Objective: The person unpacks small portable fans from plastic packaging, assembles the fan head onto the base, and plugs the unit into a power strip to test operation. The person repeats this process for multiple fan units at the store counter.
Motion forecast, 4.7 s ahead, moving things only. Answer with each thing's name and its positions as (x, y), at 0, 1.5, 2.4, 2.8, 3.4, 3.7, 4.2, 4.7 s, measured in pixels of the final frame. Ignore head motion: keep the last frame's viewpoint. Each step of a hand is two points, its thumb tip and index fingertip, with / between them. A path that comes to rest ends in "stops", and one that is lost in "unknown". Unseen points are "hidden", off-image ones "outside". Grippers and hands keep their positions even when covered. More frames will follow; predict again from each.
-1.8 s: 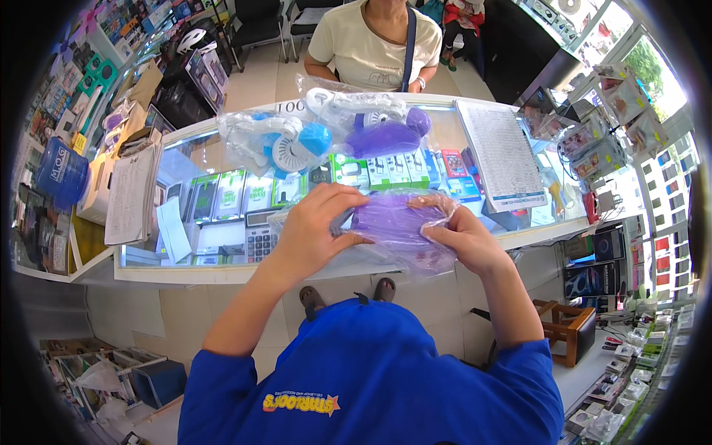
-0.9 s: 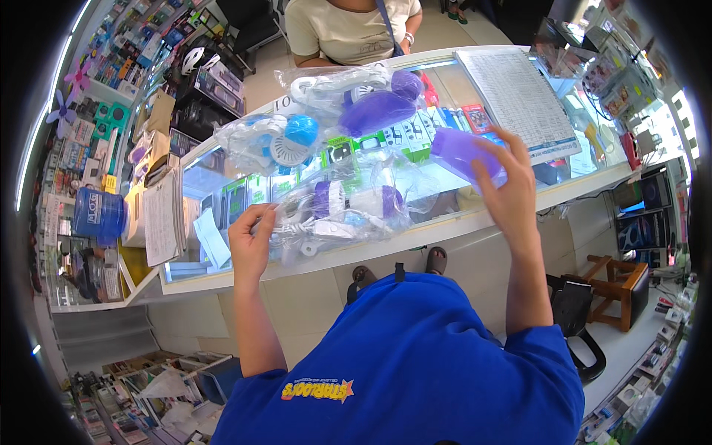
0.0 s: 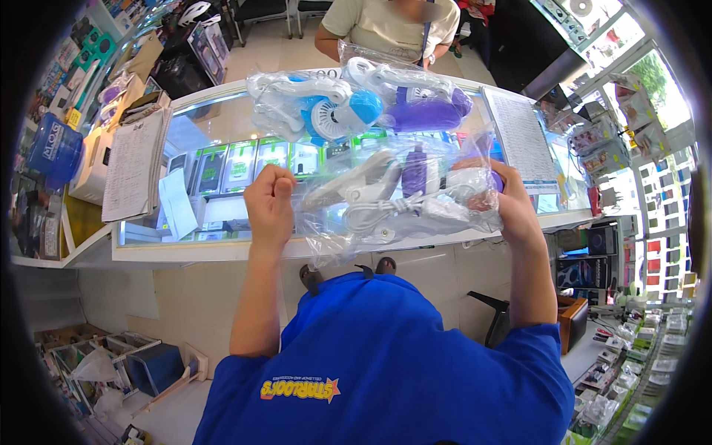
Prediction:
white and purple clip fan: (398, 191) (561, 303) (634, 193) (581, 142) (637, 209) (608, 186) (594, 191) (588, 197)
clear plastic bag: (389, 200) (317, 172) stops
left hand: (300, 169)/(294, 190) (523, 310)/(546, 250) (599, 229)/(603, 205) (599, 207)/(587, 175) (642, 235)/(631, 187) (619, 226)/(617, 188) (610, 237)/(603, 207) (601, 245)/(595, 216)
right hand: (471, 208)/(457, 172) (593, 325)/(593, 292) (655, 261)/(671, 227) (593, 269)/(588, 257) (627, 205)/(627, 199) (612, 169)/(612, 162) (595, 168)/(590, 168) (613, 171)/(610, 167)

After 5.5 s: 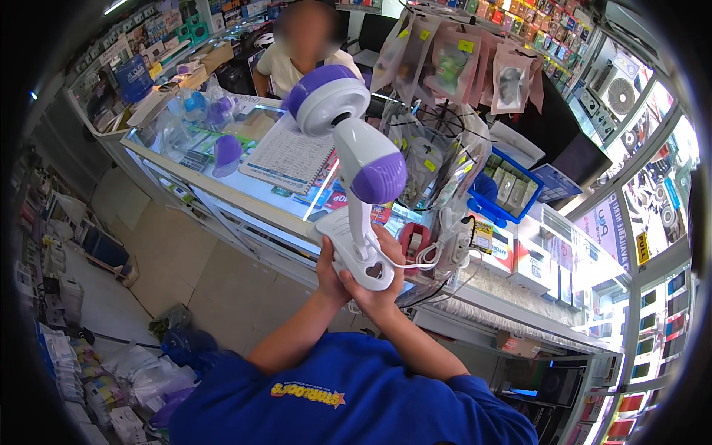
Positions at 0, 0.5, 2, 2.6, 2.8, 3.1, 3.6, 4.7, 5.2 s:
white and purple clip fan: (358, 184) (348, 181) (317, 176) (296, 182) (228, 173) (179, 145) (216, 120) (203, 119) (211, 92)
left hand: (319, 235)/(358, 221) (318, 237)/(355, 224) (310, 234)/(351, 211) (261, 251)/(285, 227) (211, 243)/(228, 221) (170, 205)/(174, 193) (188, 157)/(179, 139) (187, 146)/(201, 103) (192, 124)/(201, 99)
right hand: (338, 271)/(376, 240) (339, 274)/(374, 242) (464, 219)/(451, 211) (489, 228)/(484, 215) (364, 217)/(359, 209) (306, 130)/(309, 133) (243, 93)/(250, 88) (210, 125)/(220, 110) (242, 175)/(251, 145)

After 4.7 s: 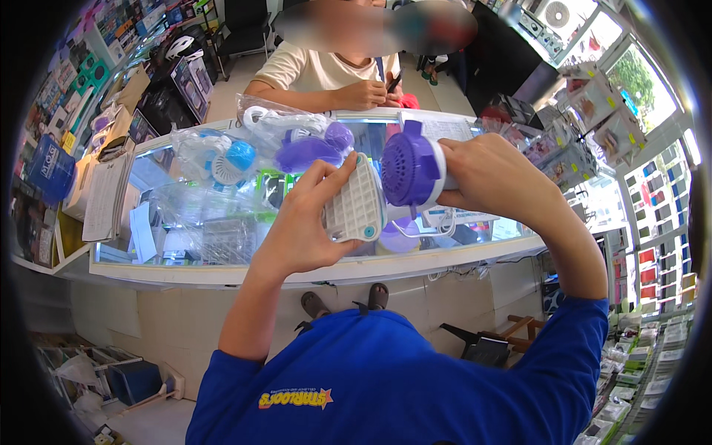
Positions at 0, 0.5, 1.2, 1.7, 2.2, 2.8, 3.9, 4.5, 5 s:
white and purple clip fan: (392, 184) (384, 129) (293, 151) (260, 161) (308, 171) (295, 157) (416, 192) (393, 263) (372, 237)
left hand: (355, 238)/(357, 153) (377, 201)/(344, 144) (273, 200)/(352, 165) (251, 203)/(307, 147) (290, 230)/(327, 181) (303, 225)/(304, 181) (299, 227)/(340, 181) (331, 254)/(332, 242) (249, 223)/(232, 219)
right hand: (435, 193)/(438, 163) (450, 232)/(441, 191) (415, 240)/(403, 228) (376, 288)/(358, 270) (407, 232)/(398, 219) (396, 225)/(390, 204) (428, 220)/(429, 187) (450, 315)/(402, 275) (408, 293)/(385, 264)

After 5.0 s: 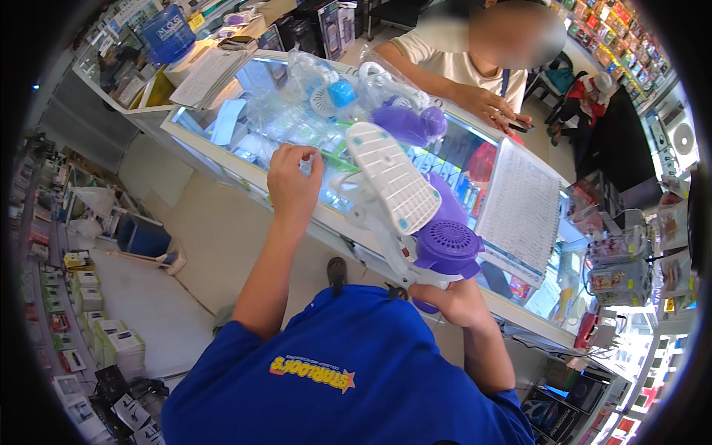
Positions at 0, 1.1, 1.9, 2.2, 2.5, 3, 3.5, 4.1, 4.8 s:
white and purple clip fan: (414, 222) (356, 207) (316, 208) (323, 196) (334, 179) (328, 174) (331, 173) (312, 171) (295, 157)
clear plastic bag: (291, 133) (253, 159) (229, 143) (288, 100) (257, 107) (252, 112) (251, 118) (263, 114) (262, 85)
left hand: (317, 150)/(305, 140) (281, 146)/(281, 150) (290, 154)/(284, 152) (278, 146)/(276, 142) (266, 159)/(265, 155) (243, 162)/(239, 153) (258, 159)/(253, 152) (263, 122)/(259, 115) (302, 152)/(298, 150)
right hand: (413, 293)/(411, 255) (376, 252)/(370, 226) (344, 259)/(339, 230) (336, 247)/(332, 217) (345, 227)/(338, 199) (358, 215)/(329, 198) (355, 217)/(335, 193) (327, 228)/(326, 198) (316, 207)/(324, 166)

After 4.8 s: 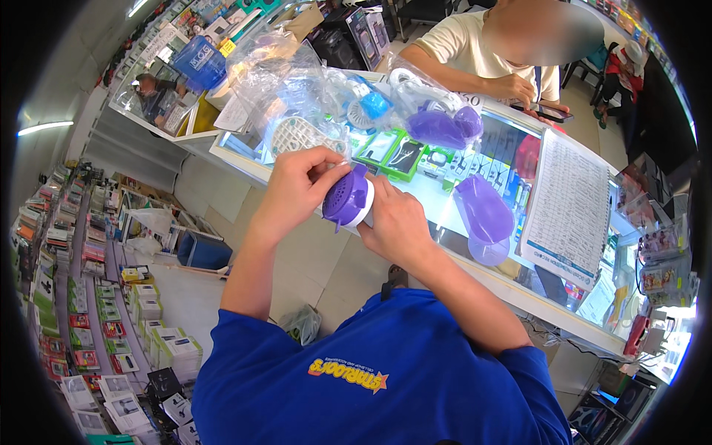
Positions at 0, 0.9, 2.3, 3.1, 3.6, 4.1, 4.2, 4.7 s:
white and purple clip fan: (332, 176) (329, 202) (320, 154) (325, 166) (332, 165) stops
stack of translucent purple fan blades: (485, 216) (485, 216) (485, 216) (485, 216) (482, 213) (467, 226) (471, 226) (449, 205)
clear plastic bag: (289, 111) (298, 161) (325, 149) (337, 164) stops
left hand: (340, 169)/(336, 167) (311, 141)/(304, 137) (360, 177)/(357, 174) (376, 229)/(377, 223) (413, 245)/(411, 227) (469, 231)/(467, 185) (469, 231)/(469, 191) (445, 213)/(435, 195)
right hand: (362, 220)/(365, 180) (370, 217)/(356, 186) (368, 202)/(366, 178) (362, 179)/(351, 149) (479, 225)/(503, 190) (463, 255)/(486, 209) (466, 256)/(495, 211) (500, 242)/(513, 217)

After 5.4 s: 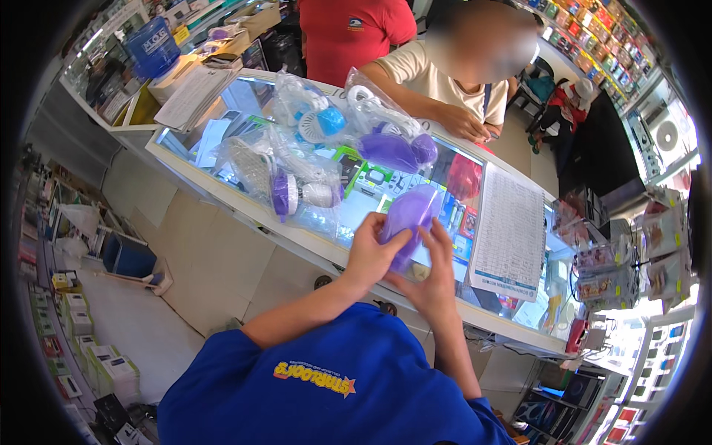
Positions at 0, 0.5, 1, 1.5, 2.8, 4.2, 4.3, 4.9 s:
white and purple clip fan: (280, 184) (280, 184) (280, 184) (280, 184) (389, 211) (337, 235) (333, 232) (331, 232)
stack of translucent purple fan blades: (409, 220) (418, 225) (293, 167) (292, 166) (394, 184) hidden hidden hidden
clear plastic bag: (284, 178) (284, 178) (272, 165) (286, 172) (379, 188) (345, 238) stops
left hand: (408, 232)/(398, 221) (354, 218)/(343, 202) (328, 190)/(323, 190) (256, 199)/(262, 191) (287, 156)/(307, 146) (295, 155)/(302, 163) (292, 156)/(300, 163) (292, 173)/(292, 168)
right hand: (401, 267)/(431, 223) (424, 246)/(423, 214) (325, 199)/(311, 164) (331, 206)/(340, 183) (467, 172)/(477, 173) (302, 174)/(311, 165) (300, 166)/(311, 162) (294, 189)/(303, 172)

